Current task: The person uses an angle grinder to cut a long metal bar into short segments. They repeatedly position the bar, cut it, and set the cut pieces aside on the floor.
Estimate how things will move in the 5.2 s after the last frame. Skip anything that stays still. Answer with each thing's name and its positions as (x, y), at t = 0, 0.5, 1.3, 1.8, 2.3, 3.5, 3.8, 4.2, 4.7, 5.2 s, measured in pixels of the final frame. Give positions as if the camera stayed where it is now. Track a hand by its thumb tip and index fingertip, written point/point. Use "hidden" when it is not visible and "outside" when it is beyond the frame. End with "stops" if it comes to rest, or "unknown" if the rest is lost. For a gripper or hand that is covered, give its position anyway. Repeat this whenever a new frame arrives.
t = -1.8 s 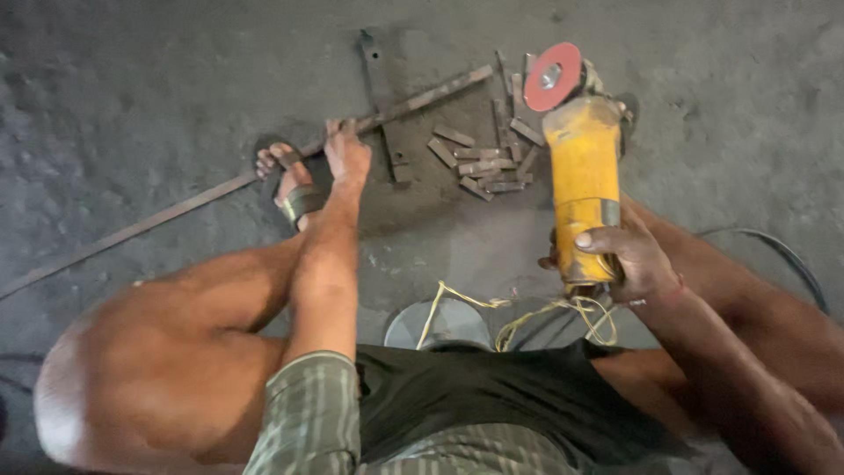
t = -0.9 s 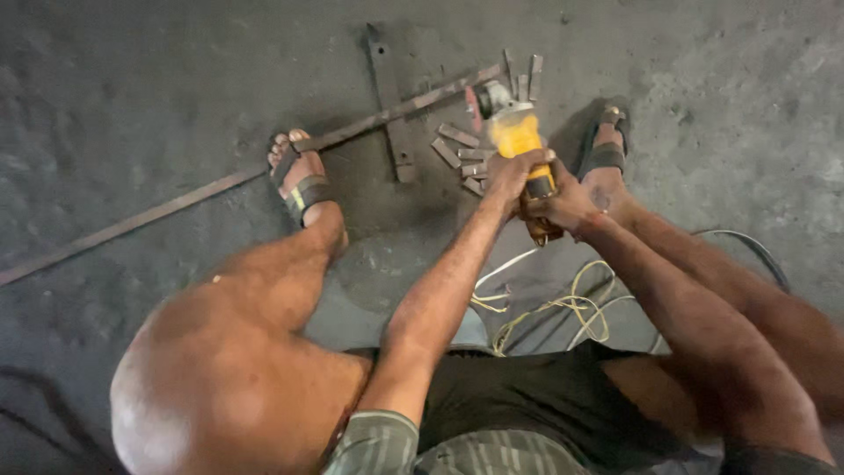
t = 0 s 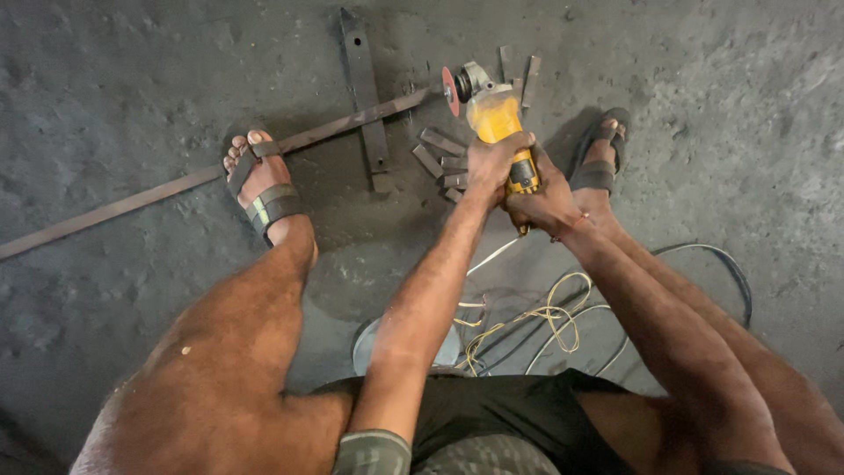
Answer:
yellow angle grinder with red disc: (498, 128) (499, 121) (502, 117) (502, 112) (501, 103) (511, 117) (506, 100) (513, 116) (498, 159) (467, 144)
left hand: (530, 135)/(521, 131) (527, 124)/(521, 123) (536, 112)/(530, 118) (533, 109)/(530, 108) (532, 98)/(531, 104) (539, 116)/(537, 123) (536, 98)/(533, 94) (541, 115)/(535, 110) (528, 166)/(523, 162) (493, 151)/(490, 151)
right hand: (507, 198)/(520, 136) (506, 188)/(514, 142) (509, 185)/(523, 128) (513, 172)/(518, 127) (518, 165)/(526, 119) (521, 180)/(533, 142) (520, 160)/(524, 136) (525, 176)/(527, 141) (500, 228)/(521, 173) (467, 207)/(488, 156)

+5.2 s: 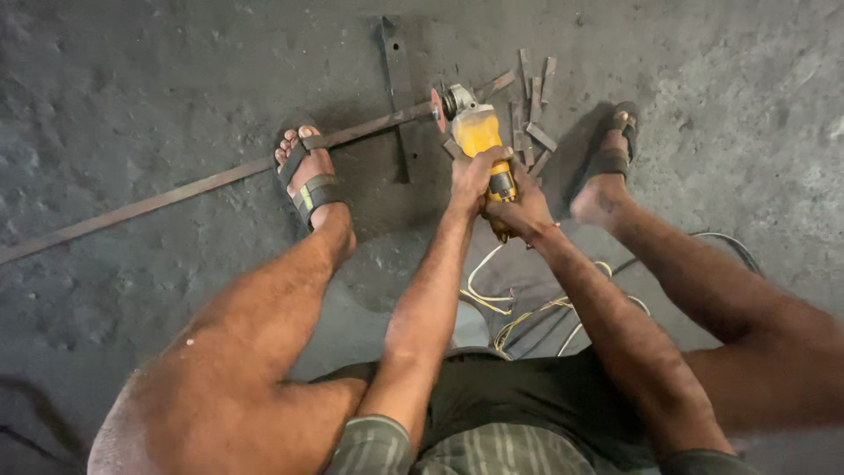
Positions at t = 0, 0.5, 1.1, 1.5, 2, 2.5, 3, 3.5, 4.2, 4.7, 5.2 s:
yellow angle grinder with red disc: (481, 142) (479, 138) (475, 127) (483, 145) (473, 127) (481, 140) (475, 131) (480, 141) (477, 134) (474, 122) (524, 136)
left hand: (507, 147)/(503, 149) (504, 144)/(501, 144) (502, 129)/(504, 138) (506, 137)/(511, 144) (501, 124)/(500, 130) (500, 139)/(498, 142) (499, 129)/(490, 118) (507, 132)/(484, 115) (503, 132)/(503, 137) (501, 121)/(501, 122) (556, 149)/(536, 138)
right hand: (484, 202)/(502, 153) (486, 199)/(500, 150) (479, 186)/(496, 129) (484, 200)/(502, 152) (479, 183)/(490, 137) (485, 196)/(494, 151) (482, 183)/(487, 146) (493, 191)/(498, 156) (481, 188)/(487, 142) (483, 171)/(489, 142) (531, 181)/(531, 157)

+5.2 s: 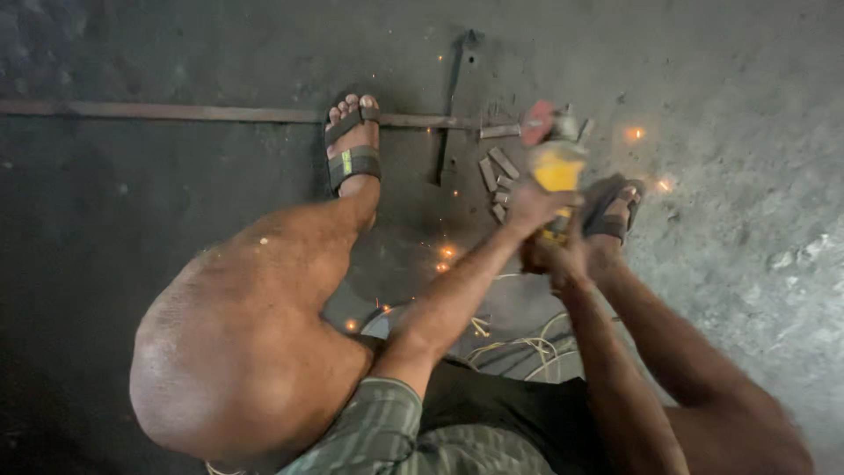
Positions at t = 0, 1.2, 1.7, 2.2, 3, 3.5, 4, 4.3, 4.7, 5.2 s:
yellow angle grinder with red disc: (557, 178) hidden (580, 212) (553, 191) (548, 181) (549, 176) (552, 159) (555, 173) (563, 159) (562, 170)
long flat metal bar: (251, 115) (308, 112) (352, 108) stops
left hand: (585, 199)/(566, 184) (484, 116)/(482, 108) (549, 190)/(557, 200) (574, 205)/(565, 203) (571, 198)/(561, 195) (575, 191)/(566, 187) (579, 171)/(567, 179) (587, 185)/(580, 187) (592, 168)/(579, 160) (594, 179)/(582, 179)

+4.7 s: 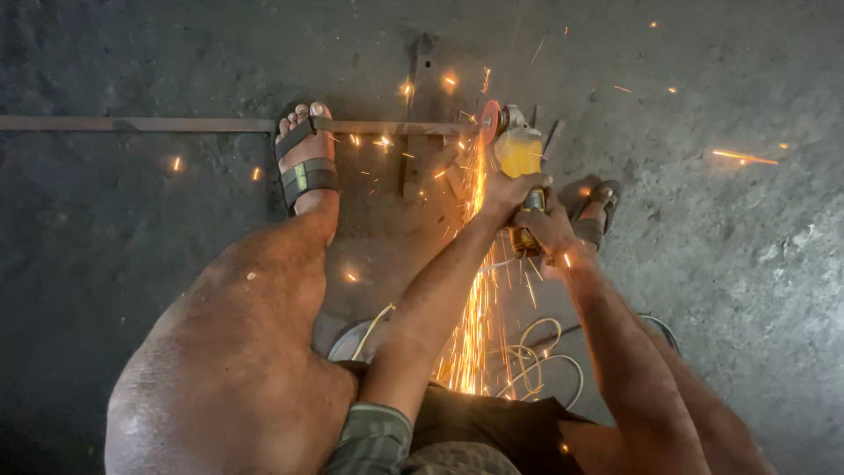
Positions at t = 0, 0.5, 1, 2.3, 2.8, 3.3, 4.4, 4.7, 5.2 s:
yellow angle grinder with red disc: (520, 164) (519, 175) (523, 168) (526, 167) (526, 190) (492, 190) (490, 180) stops
left hand: (547, 174)/(536, 165) (551, 185)/(541, 184) (552, 177)/(533, 157) (558, 178)/(555, 187) (554, 210)/(538, 203) (518, 208)/(505, 204) (513, 195)/(509, 193) (519, 205)/(512, 188) (512, 192)/(506, 182)
right hand: (515, 217)/(522, 192) (515, 225)/(523, 200) (520, 219)/(530, 194) (521, 203)/(531, 182) (517, 240)/(531, 214) (486, 241)/(498, 218) (482, 230)/(495, 199) (484, 230)/(498, 201) (482, 223)/(490, 198)

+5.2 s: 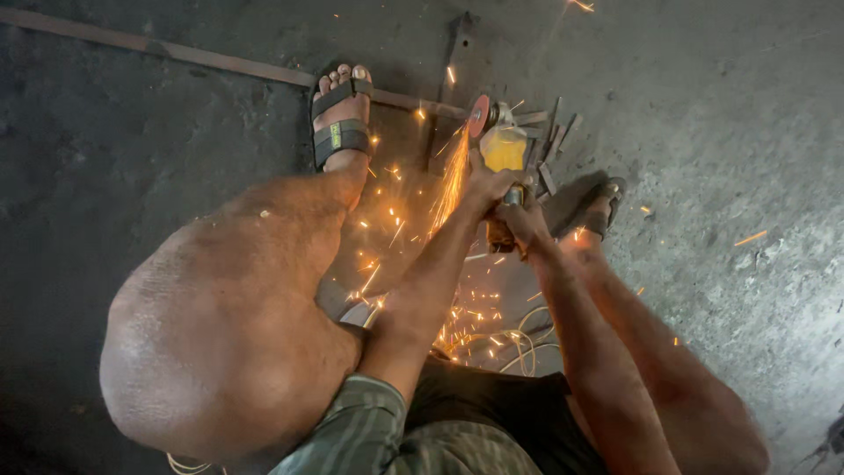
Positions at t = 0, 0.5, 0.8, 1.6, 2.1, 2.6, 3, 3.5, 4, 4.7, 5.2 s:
yellow angle grinder with red disc: (504, 161) (504, 152) (502, 160) (499, 171) (501, 168) (505, 173) (666, 254) (649, 277) (641, 287) (633, 278) (616, 269)
long flat metal bar: (270, 71) (270, 71) (270, 71) (270, 71) (270, 71) (270, 71) (270, 71) (270, 71) (225, 46) (328, 86) (329, 86)
bunch of short metal segments: (492, 166) (492, 166) (492, 166) (492, 166) (492, 166) (492, 166) (492, 166) (489, 190) (485, 202) stops
left hand: (527, 178)/(520, 168) (530, 164)/(515, 144) (527, 174)/(517, 172) (527, 195)/(518, 177) (527, 179)/(507, 169) (540, 192)/(526, 181) (570, 200)/(548, 191) (517, 220)/(506, 176) (378, 100)/(375, 74) (465, 103)/(471, 86) (426, 103)/(434, 87)
right hand: (493, 208)/(502, 184) (497, 199)/(508, 174) (488, 208)/(510, 175) (483, 217)/(500, 189) (479, 214)/(501, 189) (494, 218)/(503, 204) (636, 316)/(616, 290) (641, 362)/(606, 313) (633, 361)/(607, 313) (622, 348)/(597, 304) (604, 336)/(585, 293)

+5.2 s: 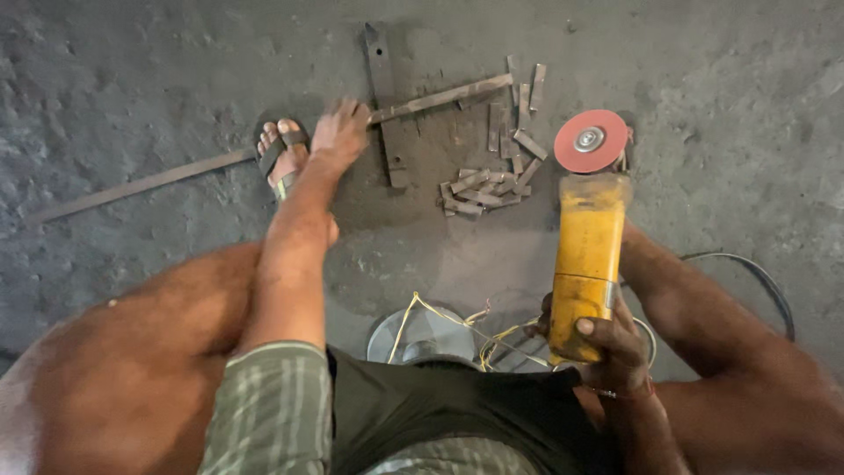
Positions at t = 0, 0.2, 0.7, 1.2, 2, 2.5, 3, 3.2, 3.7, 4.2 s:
yellow angle grinder with red disc: (589, 237) (586, 234) (555, 202) (509, 149) (511, 137) (510, 128) (518, 136) (519, 131) (516, 124) (518, 115)
left hand: (370, 123)/(371, 105) (357, 128)/(361, 114) (410, 128)/(390, 125) (542, 159)/(539, 160) (540, 146)/(530, 144) (542, 133)/(533, 133) (543, 142)/(542, 143) (543, 135)/(539, 133) (544, 123)/(537, 124) (549, 118)/(540, 117)
right hand: (587, 323)/(567, 273) (584, 323)/(567, 272) (551, 273)/(545, 241) (510, 210)/(524, 178) (512, 195)/(524, 161) (510, 183)/(522, 155) (518, 192)/(530, 159) (519, 189)/(531, 156) (525, 173)/(531, 142) (521, 169)/(527, 146)

